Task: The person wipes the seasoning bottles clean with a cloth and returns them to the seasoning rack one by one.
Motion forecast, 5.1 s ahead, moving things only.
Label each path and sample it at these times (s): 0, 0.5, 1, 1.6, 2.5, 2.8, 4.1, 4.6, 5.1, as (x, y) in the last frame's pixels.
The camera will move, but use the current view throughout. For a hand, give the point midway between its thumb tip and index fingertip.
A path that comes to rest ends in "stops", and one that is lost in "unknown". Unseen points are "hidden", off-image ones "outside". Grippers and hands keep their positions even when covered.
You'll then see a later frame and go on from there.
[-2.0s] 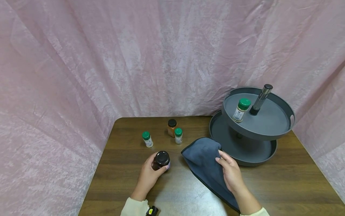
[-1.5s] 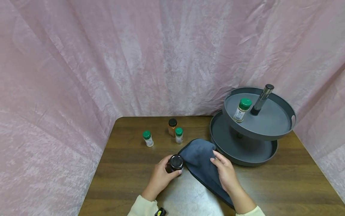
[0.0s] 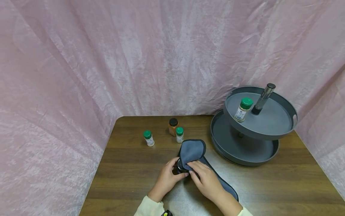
gray and yellow cloth: (199, 161) (195, 159) (194, 164) (193, 162) (189, 165) (189, 163) (190, 165) (192, 160) (193, 157)
right hand: (186, 167) (182, 161) (181, 167) (186, 161) (182, 170) (186, 165) (185, 170) (184, 160) (187, 158)

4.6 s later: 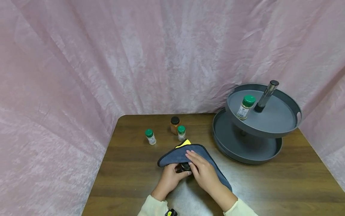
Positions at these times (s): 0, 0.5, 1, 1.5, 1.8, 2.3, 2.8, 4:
gray and yellow cloth: (194, 158) (195, 156) (200, 158) (202, 159) (198, 158) (200, 159) stops
right hand: (185, 158) (188, 156) (191, 162) (193, 161) (192, 158) (193, 161) stops

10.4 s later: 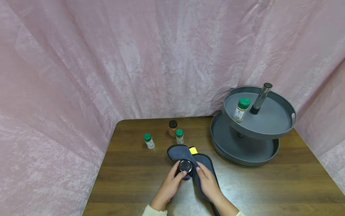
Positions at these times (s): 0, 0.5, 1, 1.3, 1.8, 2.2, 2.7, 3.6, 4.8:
dark jar with black lid and blue label: (185, 169) (186, 169) (186, 170) (186, 170) (186, 170) (186, 171) (185, 170) (185, 171) (179, 162)
gray and yellow cloth: (197, 162) (198, 162) (199, 165) (198, 164) (198, 164) (199, 166) (199, 164) (197, 164) (196, 176)
right hand: (193, 163) (193, 161) (196, 166) (195, 162) (194, 165) (195, 166) (194, 166) (195, 165) (198, 170)

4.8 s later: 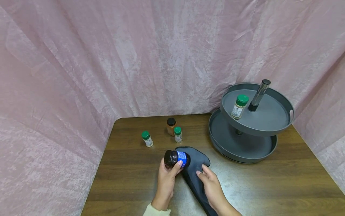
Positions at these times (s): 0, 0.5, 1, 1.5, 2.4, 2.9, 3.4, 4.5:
dark jar with black lid and blue label: (177, 159) (178, 161) (177, 160) (176, 159) (175, 159) (179, 161) (182, 152) (197, 114)
gray and yellow cloth: (195, 173) (195, 174) (195, 175) (193, 176) (192, 178) (193, 178) (199, 177) (213, 177)
left hand: (176, 158) (177, 159) (175, 159) (175, 159) (174, 157) (177, 158) (182, 149) (198, 110)
right hand: (197, 167) (193, 169) (197, 165) (192, 174) (192, 174) (192, 171) (201, 167) (222, 168)

